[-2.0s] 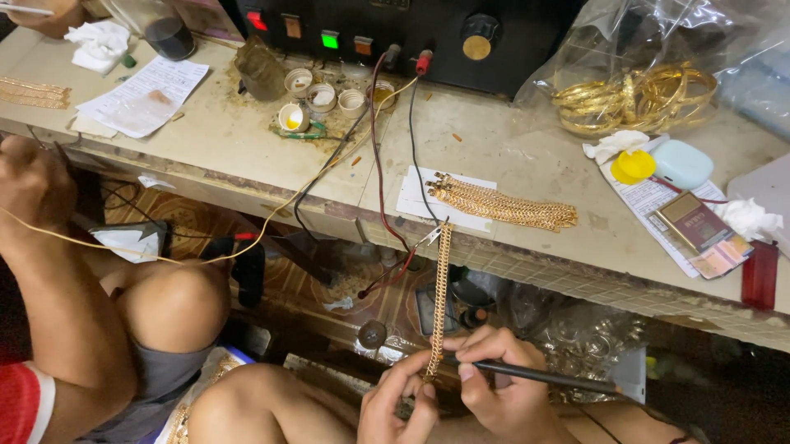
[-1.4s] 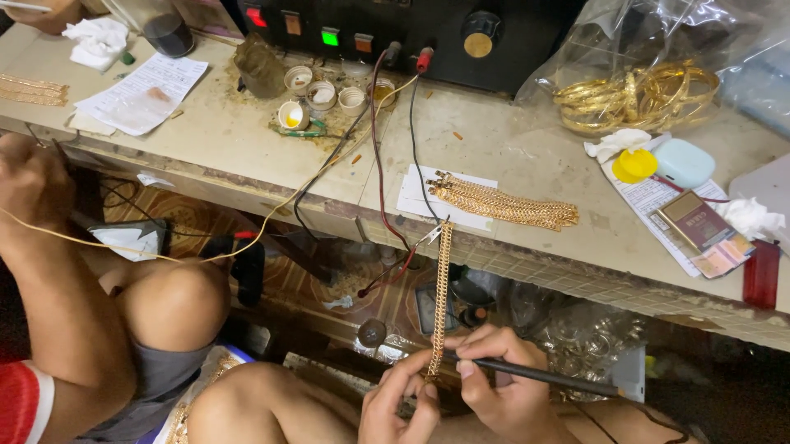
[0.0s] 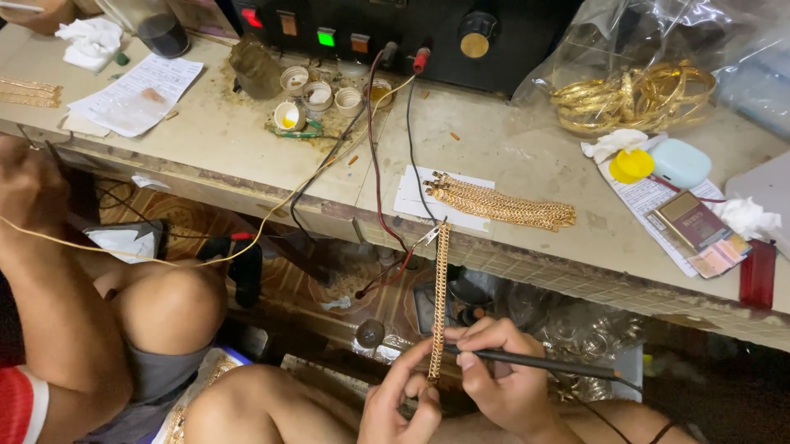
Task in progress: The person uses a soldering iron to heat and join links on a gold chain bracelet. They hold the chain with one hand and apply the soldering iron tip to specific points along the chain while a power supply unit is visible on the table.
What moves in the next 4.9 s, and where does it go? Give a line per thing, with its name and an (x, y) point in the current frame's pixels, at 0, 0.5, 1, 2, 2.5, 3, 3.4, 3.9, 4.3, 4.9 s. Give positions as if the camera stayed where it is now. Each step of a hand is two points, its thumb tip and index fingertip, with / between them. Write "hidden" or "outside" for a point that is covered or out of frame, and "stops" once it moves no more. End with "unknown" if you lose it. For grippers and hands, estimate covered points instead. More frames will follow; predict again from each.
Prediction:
black pen-shaped soldering iron: (531, 360) (530, 360) (530, 362) (530, 347) (528, 348) (529, 347) (530, 349) (530, 348) (533, 346) (532, 333)
left hand: (431, 393)/(439, 338) (431, 393)/(438, 338) (430, 395)/(441, 338) (431, 398)/(438, 330) (429, 396)/(442, 330) (431, 395)/(443, 328) (432, 395)/(445, 328) (432, 395)/(444, 328) (432, 398)/(444, 327) (431, 399)/(440, 322)
right hand: (463, 354)/(464, 348) (463, 353)/(463, 347) (465, 356)/(466, 351) (467, 343)/(467, 339) (463, 344)/(464, 341) (466, 344)/(466, 342) (466, 344)/(466, 342) (466, 343)/(466, 340) (469, 341)/(469, 340) (470, 333)/(468, 332)

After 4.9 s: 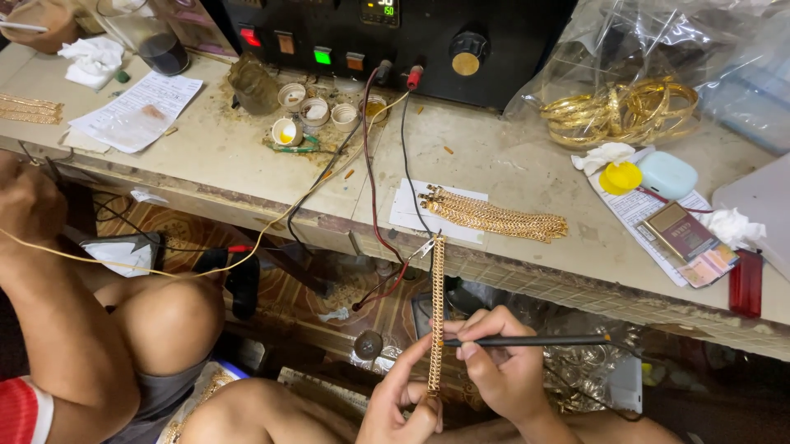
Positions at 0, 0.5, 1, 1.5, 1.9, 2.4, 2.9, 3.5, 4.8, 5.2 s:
black pen-shaped soldering iron: (526, 340) (525, 341) (524, 342) (526, 340) (525, 341) (524, 326) stops
right hand: (466, 341)/(464, 341) (465, 340)/(464, 342) (465, 342)/(463, 342) (466, 341)/(466, 342) (466, 341)/(464, 341) (466, 326)/(466, 327) (462, 329)/(460, 330) (464, 330)/(463, 332) (466, 324)/(465, 327) (465, 323)/(463, 325)

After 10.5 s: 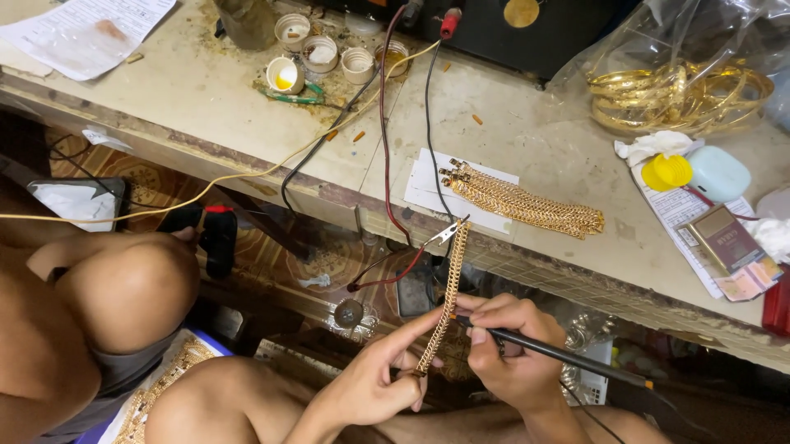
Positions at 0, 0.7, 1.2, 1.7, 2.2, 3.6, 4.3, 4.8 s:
black pen-shaped soldering iron: (553, 353) (553, 353) (552, 353) (553, 353) (554, 354) outside (568, 314) (550, 326)
left hand: (410, 387)/(444, 307) (413, 384)/(444, 308) (414, 386)/(444, 309) (414, 389)/(447, 310) (415, 392)/(448, 310) (362, 281)/(386, 251) (440, 371)/(427, 289) (437, 372)/(438, 288)
right hand: (474, 326)/(479, 323) (474, 327)/(478, 323) (472, 327)/(477, 321) (474, 328)/(478, 322) (477, 329)/(481, 324) (345, 5)/(347, 10) (494, 305)/(490, 302) (473, 314)/(475, 311)

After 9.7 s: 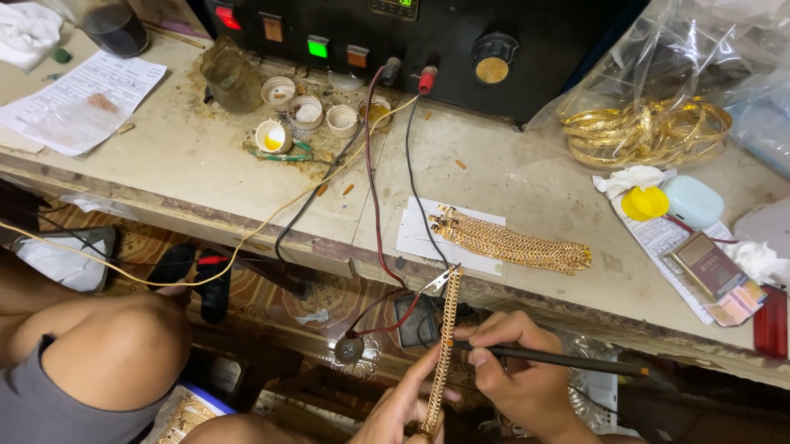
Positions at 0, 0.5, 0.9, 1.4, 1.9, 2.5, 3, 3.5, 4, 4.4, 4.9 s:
black pen-shaped soldering iron: (551, 358) (559, 354) (553, 351) (552, 352) (553, 351) (550, 350) (552, 352) (553, 351) (552, 342) stops
left hand: (448, 437)/(440, 342) (455, 443)/(440, 341) outside/(439, 341) outside/(440, 341) (454, 443)/(441, 340) (453, 438)/(444, 338) outside/(441, 339) outside/(440, 340) (455, 443)/(440, 342) stops
right hand: (472, 350)/(475, 344) (479, 345)/(484, 342) (477, 343)/(480, 339) (478, 343)/(482, 341) (478, 342)/(482, 341) (476, 340)/(478, 337) (477, 341)/(480, 338) (478, 340)/(481, 336) (480, 332)/(481, 329) stops

